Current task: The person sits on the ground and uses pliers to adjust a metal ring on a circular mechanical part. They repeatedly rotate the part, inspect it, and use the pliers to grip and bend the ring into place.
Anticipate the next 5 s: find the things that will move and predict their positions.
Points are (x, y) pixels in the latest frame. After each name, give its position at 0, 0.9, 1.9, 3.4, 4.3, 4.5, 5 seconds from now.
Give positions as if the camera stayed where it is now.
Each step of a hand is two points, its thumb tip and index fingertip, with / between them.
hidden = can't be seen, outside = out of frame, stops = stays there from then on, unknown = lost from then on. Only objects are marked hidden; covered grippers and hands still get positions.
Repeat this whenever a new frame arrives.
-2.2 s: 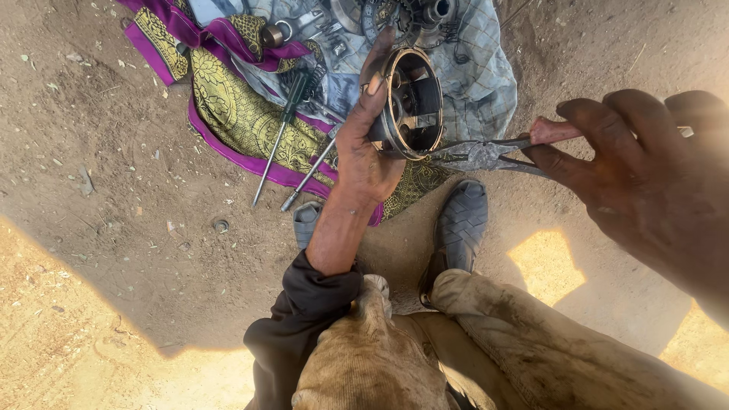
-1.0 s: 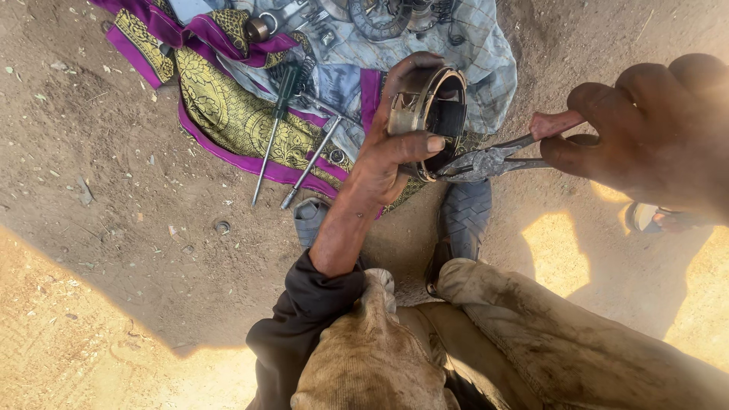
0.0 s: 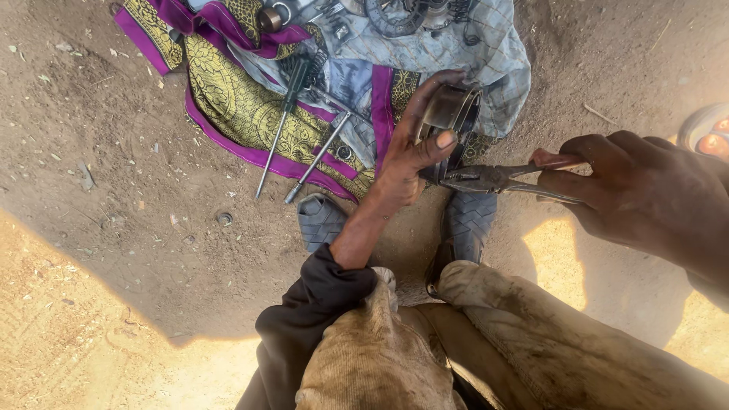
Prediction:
round metal clutch housing: (448, 129) (431, 135) (441, 134) (432, 128) (452, 171) (457, 175) (458, 166)
pliers with a red handle: (496, 179) (511, 175) (491, 184) (494, 177) (479, 201) (481, 205) (482, 209)
thin metal ring: (462, 133) (439, 136) (456, 136) (448, 129) (458, 173) (463, 179) (466, 168)
left hand: (449, 144)/(451, 80) (406, 128)/(437, 70) (458, 141)/(450, 83) (431, 117)/(424, 72) (440, 144)/(478, 113) (444, 149)/(480, 117) (433, 135)/(475, 114)
right hand: (565, 196)/(542, 173) (552, 202)/(547, 179) (552, 206)/(554, 191) (556, 198)/(540, 195) (521, 230)/(510, 197) (515, 230)/(504, 200) (513, 232)/(503, 221)

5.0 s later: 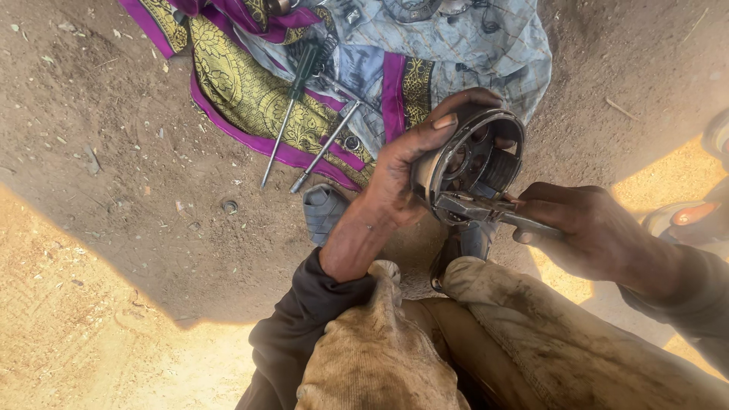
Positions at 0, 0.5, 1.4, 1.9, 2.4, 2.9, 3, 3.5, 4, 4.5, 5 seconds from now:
round metal clutch housing: (469, 164) (455, 147) (428, 123) (427, 120) (413, 118) (426, 119) (426, 119) (420, 114) (413, 123) (414, 118) (423, 116)
pliers with a red handle: (492, 208) (494, 205) (510, 186) (501, 174) (516, 167) (513, 176) (516, 177) (510, 175) (494, 174) (489, 177) (514, 173)
thin metal ring: (477, 166) (466, 150) (445, 130) (443, 126) (429, 129) (442, 126) (441, 125) (433, 121) (428, 123) (426, 125) (463, 123)
left hand: (445, 130)/(490, 109) (434, 124)/(464, 90) (460, 138)/(425, 75) (462, 135)/(428, 80) (435, 120)/(405, 74) (453, 143)/(428, 84) (451, 140)/(428, 81) (444, 135)/(418, 81) (409, 107)/(400, 67) (437, 126)/(410, 68) (454, 150)/(425, 75)
right hand: (524, 234)/(513, 222) (520, 233)/(517, 216) (573, 216)/(562, 194) (605, 199)/(571, 173) (577, 196)/(572, 173) (584, 213)/(577, 178) (574, 212)/(577, 184) (561, 221)/(569, 199) (573, 185)/(538, 173) (575, 182)/(554, 170) (562, 207)/(556, 199)

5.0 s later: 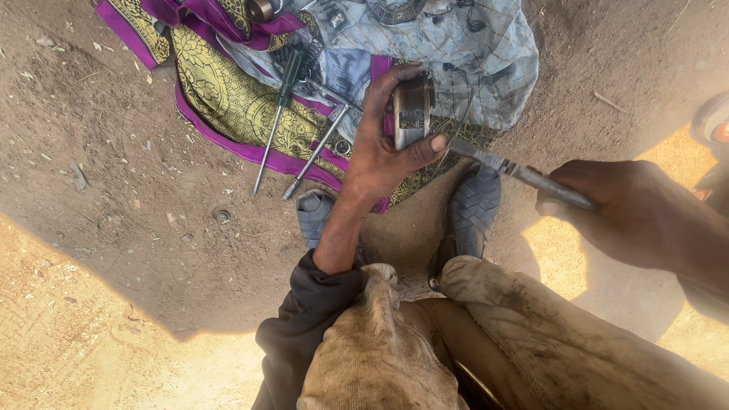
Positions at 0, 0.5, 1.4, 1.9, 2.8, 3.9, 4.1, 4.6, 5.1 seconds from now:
round metal clutch housing: (412, 114) (354, 110) (363, 104) (395, 104) (468, 104) (469, 127) (470, 90) (436, 71) (430, 69)
pliers with a red handle: (507, 167) (556, 90) (465, 122) (486, 129) hidden hidden (456, 131) stops
thin metal ring: (453, 120) (430, 16) stops
steel T-handle socket wrench: (316, 151) (316, 151) (316, 151) (316, 151) (316, 151) (316, 151) (316, 151) (316, 151) (289, 182)
left hand: (445, 147)/(413, 73) (322, 115)/(320, 58) (270, 81)/(365, 27) (323, 69)/(416, 57) (383, 97)/(431, 58) (417, 124)/(438, 59) (420, 124)/(423, 60) (404, 108)/(405, 57) (331, 121)/(316, 103)
right hand: (556, 200)/(550, 191) (569, 133)/(566, 152) (475, 148)/(474, 122) (477, 137)/(488, 118) (456, 199)/(529, 36) (514, 178)/(499, 126) (507, 107)/(498, 51) (463, 77)/(451, 39) (448, 75)/(442, 32)

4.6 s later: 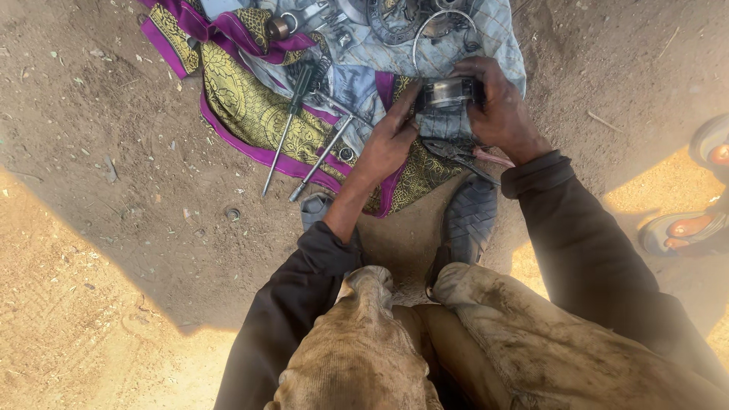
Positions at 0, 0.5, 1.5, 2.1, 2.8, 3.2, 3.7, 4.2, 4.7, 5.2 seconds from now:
round metal clutch housing: (448, 93) (445, 91) (428, 86) (445, 84) (444, 89) (457, 90) hidden hidden hidden hidden
green-handled screwdriver: (290, 116) (290, 116) (290, 116) (301, 83) (414, 41) (468, 60) (487, 52) (476, 57) stops
steel T-handle socket wrench: (322, 157) (300, 187) (315, 124) (316, 158) stops
left hand: (416, 126)/(419, 79) (346, 135)/(333, 117) (318, 131)/(321, 116) (299, 106)/(283, 92) (389, 37)/(379, 7) (451, 41)/(456, 30) (463, 65)/(475, 37) (453, 68)/(463, 43) stops
right hand: (474, 100)/(463, 64) (459, 98)/(455, 58) (430, 100)/(431, 65) (436, 91)/(436, 55) (440, 92)/(431, 59) (443, 94)/(433, 64) (443, 95)/(441, 63) stops

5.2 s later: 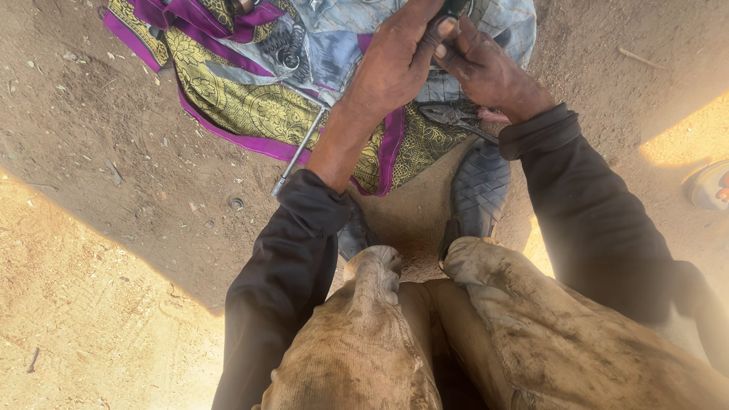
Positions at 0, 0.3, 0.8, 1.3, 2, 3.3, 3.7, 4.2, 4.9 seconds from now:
pliers with a red handle: (458, 116) (458, 116) (458, 116) (458, 116) (484, 116) outside (533, 15) (529, 30) (531, 51)
green-handled screwdriver: (454, 8) (452, 10) (454, 13) (456, 13) (457, 7) (437, 18) (448, 15) (445, 21) (443, 38)
left hand: (443, 27)/outside (442, 27)/outside (443, 29)/outside (446, 26)/outside (447, 26)/outside (407, 36)/(421, 14) (444, 40)/(437, 6) (448, 45)/outside (440, 56)/(441, 18)
right hand: (436, 54)/(436, 20) (439, 52)/(438, 12) (440, 55)/(439, 13) (454, 118)/(474, 67) (505, 146)/(503, 119) (560, 42)/outside (515, 60)/outside (510, 68)/(533, 8) (509, 76)/(534, 24)

